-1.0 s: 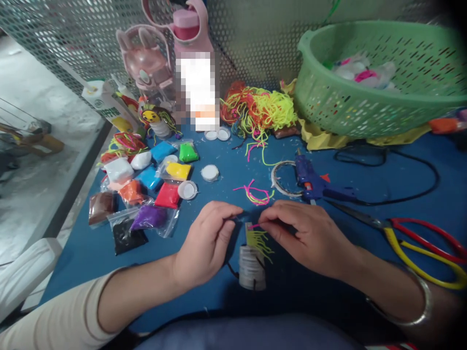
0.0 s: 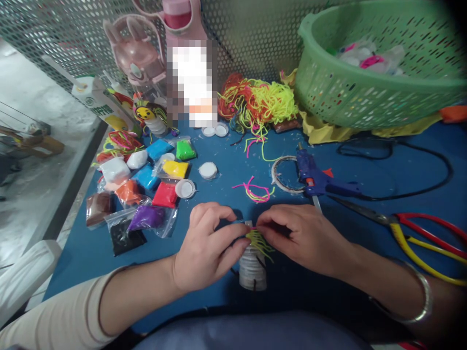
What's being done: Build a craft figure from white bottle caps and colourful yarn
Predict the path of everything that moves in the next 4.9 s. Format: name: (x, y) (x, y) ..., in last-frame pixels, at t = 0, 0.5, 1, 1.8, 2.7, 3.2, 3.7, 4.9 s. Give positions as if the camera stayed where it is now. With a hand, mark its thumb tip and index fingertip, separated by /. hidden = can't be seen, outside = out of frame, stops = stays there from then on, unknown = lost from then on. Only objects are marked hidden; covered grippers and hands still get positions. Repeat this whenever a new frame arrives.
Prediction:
small bunch of pink and yellow yarn: (256, 193) (256, 193) (256, 193) (253, 193) (233, 190) (250, 193) (244, 192) (253, 189)
left hand: (240, 238)/(248, 231) (241, 237)/(251, 230) (241, 240)/(244, 225) (231, 212)/(230, 217) (227, 214)/(225, 186) (227, 192)/(222, 186) (228, 192)/(222, 175) (229, 200)/(226, 182)
right hand: (261, 227)/(258, 231) (260, 229)/(258, 232) (281, 220)/(263, 211) (271, 208)/(261, 202) (234, 203)/(227, 204) (248, 179)/(241, 165) (239, 187)/(242, 192) (278, 198)/(276, 189)

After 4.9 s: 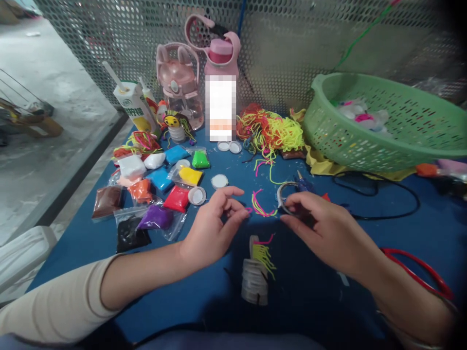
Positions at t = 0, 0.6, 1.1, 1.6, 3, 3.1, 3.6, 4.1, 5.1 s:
short pink yarn strand: (249, 210) (266, 240) (258, 240) (257, 241) (265, 237) (262, 240) (261, 242) (266, 237) (266, 237)
left hand: (245, 211)/(244, 195) (262, 236)/(265, 211) (235, 238)/(242, 213) (244, 251)/(259, 228) (250, 252)/(266, 229) (250, 252)/(266, 229) (250, 252)/(265, 231) (241, 238)/(249, 226) (265, 214)/(265, 210)
right hand: (286, 216)/(284, 208) (271, 232)/(266, 237) (269, 236)/(268, 243) (265, 239)/(264, 245) (274, 238)/(265, 236) (275, 239)/(265, 239) (272, 240)/(263, 242) (277, 218)/(270, 213) (267, 214)/(263, 218)

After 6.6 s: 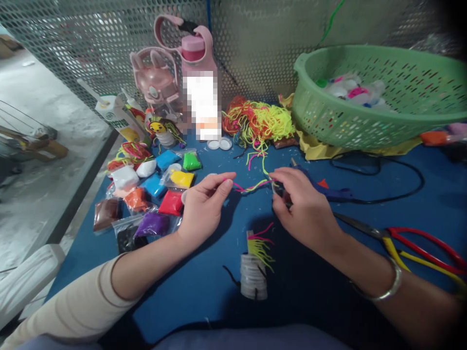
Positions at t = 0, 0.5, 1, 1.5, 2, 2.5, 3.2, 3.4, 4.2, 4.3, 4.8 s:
small bunch of pink and yellow yarn: (252, 187) (251, 195) (265, 194) stops
short pink yarn strand: (238, 187) (247, 194) (216, 171) (259, 232) (257, 235) (254, 236) (255, 236) (255, 236) (254, 237) (254, 237) (261, 237)
left hand: (234, 181)/(236, 175) (242, 192)/(247, 189) (214, 171)/(221, 163) (260, 234)/(269, 232) (237, 222)/(246, 214) (243, 238)/(250, 235) (246, 239)/(251, 235) (247, 239)/(252, 234) (248, 240)/(251, 241) (248, 239)/(251, 240) (233, 228)/(238, 217)
right hand: (279, 195)/(268, 178) (262, 206)/(253, 181) (289, 180)/(291, 133) (260, 230)/(257, 235) (264, 230)/(261, 238) (262, 232)/(258, 237) (263, 233)/(259, 237) (262, 233)/(258, 237) (261, 239)/(254, 239) (259, 242)/(253, 242) (262, 239)/(265, 241)

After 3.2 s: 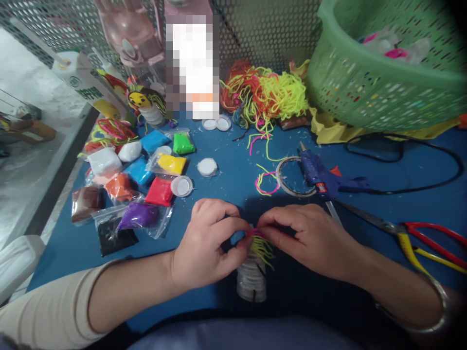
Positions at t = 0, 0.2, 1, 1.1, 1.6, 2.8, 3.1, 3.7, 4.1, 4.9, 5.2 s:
small bunch of pink and yellow yarn: (266, 182) (266, 182) (266, 182) (266, 182) (266, 182) (259, 186) (257, 186) (255, 189) (270, 175) stops
short neon yellow yarn strand: hidden hidden hidden hidden hidden hidden hidden (249, 194) (242, 189) (250, 219) (255, 229)
left hand: (244, 235)/(250, 231) (245, 235)/(251, 230) (245, 236)/(249, 238) (245, 236)/(249, 237) (228, 223)/(235, 211) (236, 194)/(240, 188) (246, 205)/(251, 184) (249, 196)/(241, 171) (240, 185)/(229, 163) (252, 224)/(248, 199) (240, 228)/(241, 207)
right hand: (263, 228)/(259, 232) (262, 229)/(258, 232) (262, 237)/(253, 236) (258, 240)/(252, 239) (262, 236)/(266, 238) (264, 196)/(255, 195) (260, 203)/(248, 198) (263, 203)/(253, 163) (282, 185)/(276, 151) (261, 220)/(258, 226) (265, 224)/(259, 230)

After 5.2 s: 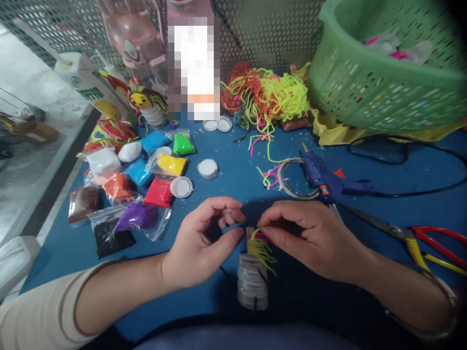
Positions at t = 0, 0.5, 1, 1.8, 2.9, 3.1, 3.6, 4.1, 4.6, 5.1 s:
stacked white bottle cap figure: (252, 276) (252, 276) (252, 276) (252, 276) (251, 275) (251, 268) (251, 271) (235, 231) (233, 228) (235, 240)
short neon yellow yarn strand: (256, 231) (254, 229) (253, 231) (261, 232) (253, 228) (257, 229) (265, 235) hidden hidden hidden
left hand: (240, 230)/(241, 208) (241, 244)/(253, 228) (244, 248)/(253, 210) (243, 245)/(252, 218) (244, 245)/(252, 220) (262, 283)/(252, 213) (263, 296)/(244, 222) (253, 249)/(218, 191) (250, 250)/(217, 188) (195, 236)/(201, 194)
right hand: (266, 227)/(260, 233) (265, 229)/(259, 233) (268, 231)/(260, 236) (272, 235)/(258, 222) (261, 229)/(248, 232) (262, 231)/(252, 231) (282, 216)/(272, 193) (278, 211)/(280, 212) (391, 186)/(372, 182) (320, 191)/(304, 178)

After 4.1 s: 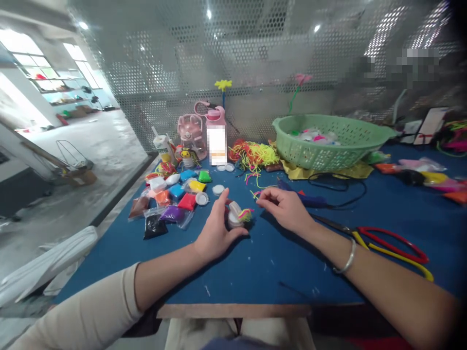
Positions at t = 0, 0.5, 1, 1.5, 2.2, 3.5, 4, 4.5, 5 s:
blue hot glue gun: (303, 199) (303, 199) (303, 199) (303, 199) (303, 199) (313, 159) (295, 176) (293, 195) (288, 197)
left hand: (247, 230)/(227, 190) (245, 229)/(226, 191) (216, 203)/(219, 190) (276, 182)/(276, 192) (225, 189)/(237, 171) (264, 176)/(267, 173) (218, 187)/(221, 186) (248, 237)/(235, 192) (245, 233)/(237, 193)
right hand: (258, 200)/(261, 204) (287, 174)/(287, 177) (271, 183)/(269, 183) (264, 185)/(271, 169) (286, 180)/(286, 167) (308, 167)/(302, 168) (298, 182)/(302, 197) (296, 205)/(289, 208) (290, 206)/(289, 212)

